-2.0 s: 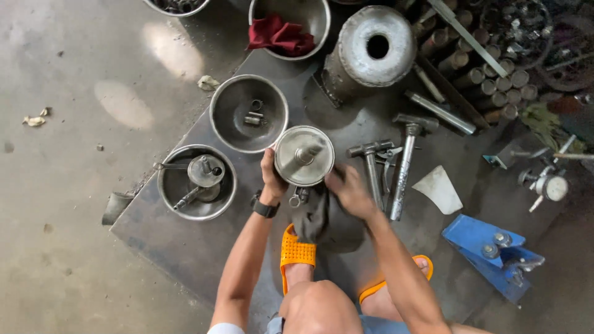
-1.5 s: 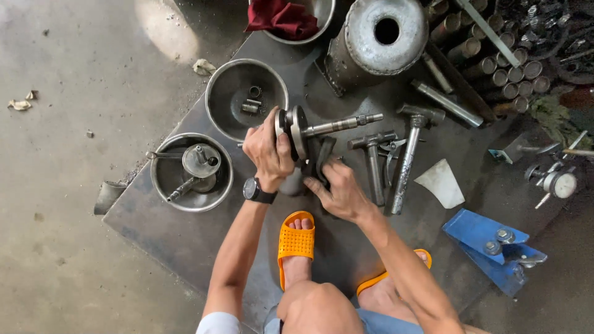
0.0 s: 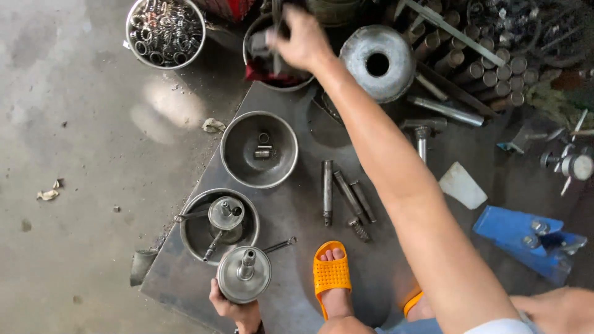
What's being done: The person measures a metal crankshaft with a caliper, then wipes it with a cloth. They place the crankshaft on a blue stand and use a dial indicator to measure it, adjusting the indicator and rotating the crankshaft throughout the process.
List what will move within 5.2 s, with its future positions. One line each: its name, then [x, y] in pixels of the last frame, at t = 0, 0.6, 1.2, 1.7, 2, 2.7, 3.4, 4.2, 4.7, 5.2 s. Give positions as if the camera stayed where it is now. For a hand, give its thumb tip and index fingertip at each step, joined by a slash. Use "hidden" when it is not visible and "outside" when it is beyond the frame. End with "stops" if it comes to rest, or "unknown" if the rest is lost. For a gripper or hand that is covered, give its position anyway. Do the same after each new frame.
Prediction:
metal crankshaft with connecting rod: [244, 274] [320, 228] [482, 235] outside [556, 258] [519, 246] [508, 242] [524, 245] stops
dark gray cloth: [275, 48] [373, 75] hidden hidden hidden hidden hidden hidden hidden hidden
blue metal stand: [527, 241] [527, 241] [527, 241] [527, 241] [527, 241] [527, 241] [550, 257] [554, 254] [539, 254] [540, 254]
left hand: [211, 284]/[224, 265] [323, 217]/[338, 217] [472, 231]/[466, 233] [571, 282]/[592, 261] [550, 249]/[556, 237] [523, 237]/[537, 225] [471, 244]/[478, 231] [530, 245]/[524, 226] [530, 235]/[529, 230] [527, 232]/[526, 229]
right hand: [267, 56]/[286, 52] [398, 201]/[392, 197] outside outside outside [564, 305]/[557, 297] [550, 272]/[566, 261] [561, 272]/[582, 259] [521, 252]/[525, 231] [509, 252]/[520, 229]

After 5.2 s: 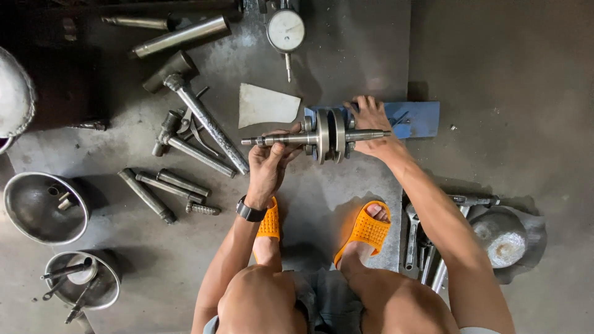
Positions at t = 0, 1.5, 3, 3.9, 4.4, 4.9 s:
left hand: [282, 141]/[288, 133] [282, 143]/[285, 130] [290, 193]/[294, 187] stops
right hand: [349, 137]/[346, 107] [334, 135]/[336, 112] [368, 139]/[370, 135] [376, 134]/[377, 135] [373, 141]/[373, 128] [374, 141]/[374, 128]

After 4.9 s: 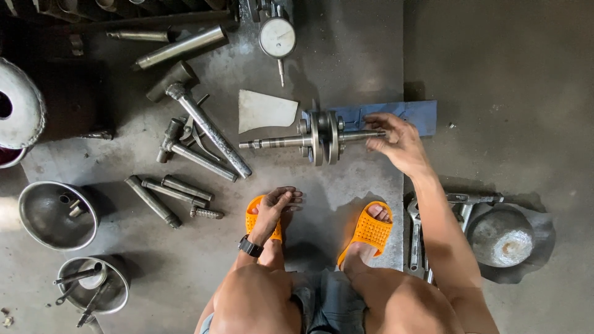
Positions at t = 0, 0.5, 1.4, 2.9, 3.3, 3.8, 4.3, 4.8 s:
flat white plastic piece: [266, 109] [266, 109] [266, 109] [266, 109] [266, 109] [266, 109] [266, 109] [276, 125]
large metal hammer: [200, 119] [200, 119] [200, 119] [200, 119] [194, 119] [184, 125] [180, 120] [180, 120]
small metal hammer: [190, 153] [190, 153] [190, 153] [190, 153] [190, 153] [173, 152] stops
left hand: [290, 193]/[294, 189] [289, 192]/[294, 189] [290, 192]/[294, 190] [289, 189]/[293, 185] [247, 176]/[243, 157] [216, 197]/[214, 172] [236, 173]/[233, 161] [269, 145]/[269, 121]
right hand: [369, 141]/[368, 129] [370, 136]/[369, 130] [326, 144]/[331, 122] [355, 160]/[361, 159] [345, 155]/[360, 150] [371, 132]/[373, 128] [358, 122]/[365, 132] [392, 139]/[397, 161]

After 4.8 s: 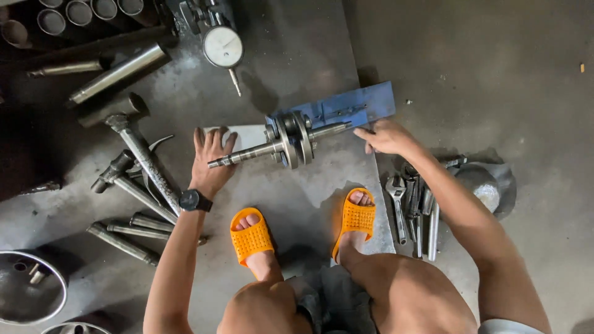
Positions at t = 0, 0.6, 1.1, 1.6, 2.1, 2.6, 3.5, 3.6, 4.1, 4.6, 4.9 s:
dial indicator with base: [223, 45] [223, 45] [223, 45] [233, 54] [224, 108] [228, 110] [240, 107] [241, 107] [224, 111] [232, 110] [234, 111]
flat white plastic piece: [241, 136] [203, 143] stops
left hand: [239, 158]/[233, 134] [203, 70]/[220, 73] [228, 52]/[224, 60] [233, 50]/[189, 14] [214, 95]/[193, 55] [226, 126]/[193, 78] [226, 111]/[214, 104] [227, 106]/[220, 104] [211, 86]/[223, 93] [223, 74]/[227, 87] [224, 74]/[231, 83]
right hand: [358, 127]/[368, 147] [355, 119]/[361, 112] [352, 122]/[358, 114] [353, 123]/[343, 119] [340, 132]/[338, 125] [340, 126]/[339, 135] [337, 126]/[340, 139] [338, 126]/[339, 139] [334, 127]/[337, 138] [339, 121]/[342, 149] [337, 122]/[340, 146]

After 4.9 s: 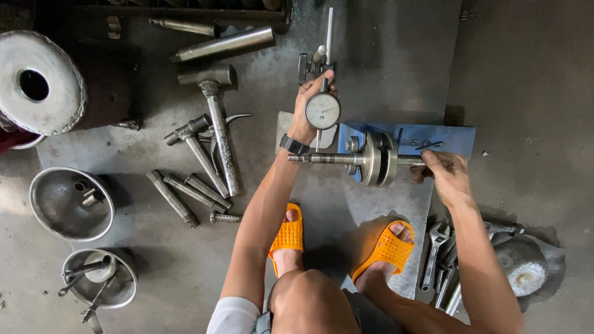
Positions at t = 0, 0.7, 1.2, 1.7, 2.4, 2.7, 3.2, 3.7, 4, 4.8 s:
left hand: [329, 73]/[331, 83] [299, 190]/[311, 191] [307, 191]/[318, 192] [296, 95]/[308, 102] [298, 94]/[285, 73] [309, 89]/[295, 44] [304, 91]/[298, 48] stops
right hand: [422, 152]/[415, 177] [423, 168]/[422, 140] [419, 162]/[418, 163] [438, 154]/[423, 148] [435, 152]/[420, 172] [420, 170]/[424, 155] [429, 160]/[418, 160] [432, 158]/[419, 160] [428, 158]/[416, 169] [431, 158]/[418, 163]

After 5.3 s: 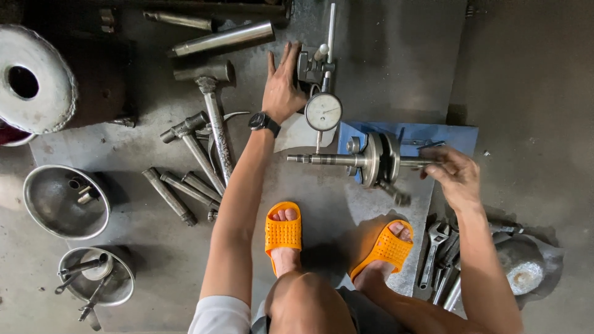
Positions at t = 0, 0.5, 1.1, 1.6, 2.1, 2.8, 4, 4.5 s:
metal crankshaft with connecting rod: [381, 161] [382, 159] [383, 163] [474, 225] outside [571, 277] [384, 164] [383, 162]
left hand: [310, 93]/[293, 46] [315, 188]/[313, 177] [344, 170]/[341, 173] [485, 204]/[472, 211] [356, 155]/[356, 155] [472, 244]/[459, 233] [344, 168]/[340, 170] [333, 191]/[330, 180]
right hand: [429, 169]/[426, 156] [451, 155]/[431, 151] [419, 171]/[425, 171] [477, 230]/[482, 195] outside [542, 282]/[585, 272] [415, 173]/[420, 163] [425, 157]/[420, 181]

